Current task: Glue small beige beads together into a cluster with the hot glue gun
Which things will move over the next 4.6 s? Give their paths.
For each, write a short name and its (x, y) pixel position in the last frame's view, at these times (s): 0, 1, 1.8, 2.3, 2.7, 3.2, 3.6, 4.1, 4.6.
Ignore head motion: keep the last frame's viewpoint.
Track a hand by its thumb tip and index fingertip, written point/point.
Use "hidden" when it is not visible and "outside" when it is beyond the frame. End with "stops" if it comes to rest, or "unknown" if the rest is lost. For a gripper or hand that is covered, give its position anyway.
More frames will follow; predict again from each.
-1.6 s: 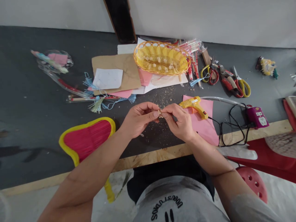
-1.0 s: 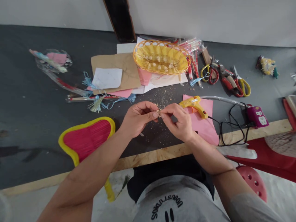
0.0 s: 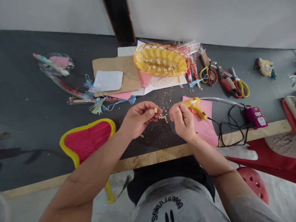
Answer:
left hand: (157, 111)/(156, 109) (158, 111)/(156, 107) (161, 117)/(157, 115) (161, 118)/(157, 111) (162, 119)/(158, 115) (162, 121)/(157, 115) (161, 116)/(155, 111) (156, 108)/(153, 105) (155, 112)/(152, 108)
right hand: (174, 107)/(172, 115) (165, 113)/(165, 113) (161, 115)/(158, 115) (162, 114)/(160, 114) (161, 116)/(159, 116) (162, 115)/(159, 115) (162, 114)/(156, 112) (195, 110)/(194, 107) (198, 111)/(197, 105)

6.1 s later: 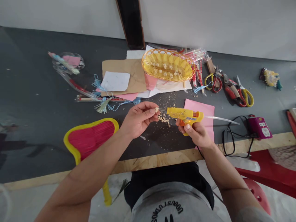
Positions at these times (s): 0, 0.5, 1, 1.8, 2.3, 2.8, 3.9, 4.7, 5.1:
yellow hot glue gun: (187, 116) (187, 116) (187, 117) (187, 116) (187, 117) (188, 111) (194, 101) stops
small beige bead cluster: (157, 110) (158, 110) (158, 111) (158, 111) (158, 111) (154, 107) (151, 104) (158, 110) (160, 112)
left hand: (158, 111)/(156, 107) (159, 112)/(157, 109) (158, 113)/(156, 109) (158, 113)/(156, 109) (158, 111)/(155, 108) (157, 109)/(153, 105) (152, 106)/(150, 103) (158, 112)/(156, 109) (159, 114)/(158, 112)
right hand: (185, 126)/(177, 125) (185, 125)/(178, 126) (184, 125)/(179, 128) (184, 125)/(178, 127) (184, 125)/(178, 126) (192, 118)/(185, 119) (163, 109)/(162, 111) (165, 112)/(163, 114) (164, 112)/(162, 114)

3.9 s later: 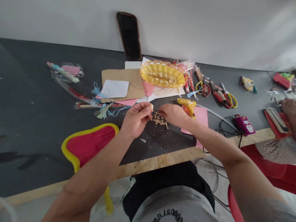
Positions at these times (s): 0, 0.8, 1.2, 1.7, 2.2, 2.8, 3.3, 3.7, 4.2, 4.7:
small beige bead cluster: (152, 107) (158, 112) (160, 114) stops
left hand: (154, 108)/(151, 106) (159, 113)/(156, 111) (160, 115)/(158, 114) stops
right hand: (161, 112)/(160, 114) (164, 114)/(163, 115) (164, 114)/(162, 116) (164, 114)/(162, 115) (165, 115)/(162, 117) (162, 117)/(161, 115) stops

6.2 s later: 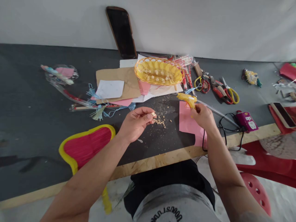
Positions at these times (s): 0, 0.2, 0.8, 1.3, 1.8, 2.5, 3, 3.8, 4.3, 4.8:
yellow hot glue gun: (189, 100) (198, 96) (188, 119) (183, 120) (183, 120) (183, 120) (183, 120) (183, 120) (187, 120) (194, 109)
left hand: (154, 116)/(152, 112) (155, 117)/(153, 113) (156, 118)/(154, 116) (156, 119)/(155, 118) (156, 120)/(155, 118) (157, 120)/(156, 118) (156, 120)/(155, 117) (157, 120)/(156, 117) (156, 116)/(154, 114) (155, 115)/(153, 113)
right hand: (192, 109)/(193, 111) (198, 109)/(199, 105) (191, 128)/(182, 129) (187, 129)/(180, 131) (186, 129)/(180, 132) (187, 130)/(181, 133) (187, 130)/(180, 132) (187, 130)/(180, 131) (192, 129)/(183, 129) (195, 114)/(198, 108)

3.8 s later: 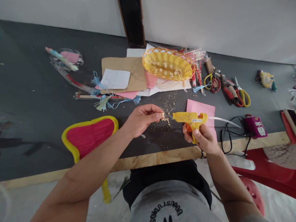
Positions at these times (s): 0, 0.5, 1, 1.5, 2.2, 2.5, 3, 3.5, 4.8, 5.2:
yellow hot glue gun: (192, 120) (196, 120) (202, 108) (195, 105) stops
small beige bead cluster: (163, 115) (162, 112) (161, 110) (161, 112) (161, 111) (160, 111) (159, 109) (158, 108) (163, 115) (163, 115)
left hand: (164, 116)/(162, 113) (162, 113)/(160, 110) (162, 112)/(159, 109) (162, 112)/(160, 109) (162, 112)/(159, 109) (161, 111)/(159, 109) (160, 110)/(158, 107) (159, 109)/(156, 106) (164, 116)/(162, 113) (164, 117)/(162, 114)
right hand: (194, 130)/(186, 130) (199, 130)/(189, 128) (202, 114)/(206, 108) (178, 119)/(176, 120) (170, 120)/(169, 122) (171, 117)/(168, 117) (171, 117)/(163, 115) (164, 116)/(161, 116) (167, 115)/(162, 116) (166, 116)/(164, 118)

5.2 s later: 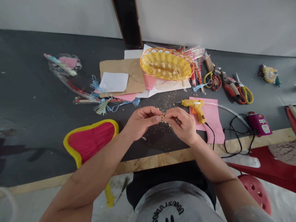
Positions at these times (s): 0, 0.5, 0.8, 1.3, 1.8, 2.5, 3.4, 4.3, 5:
right hand: (165, 117)/(164, 120) (167, 116)/(163, 120) (168, 116)/(165, 115) (165, 118)/(163, 119) (165, 118)/(164, 120) (166, 113)/(166, 109) (166, 118)/(163, 115) (165, 117)/(163, 118) (163, 120)/(160, 115)

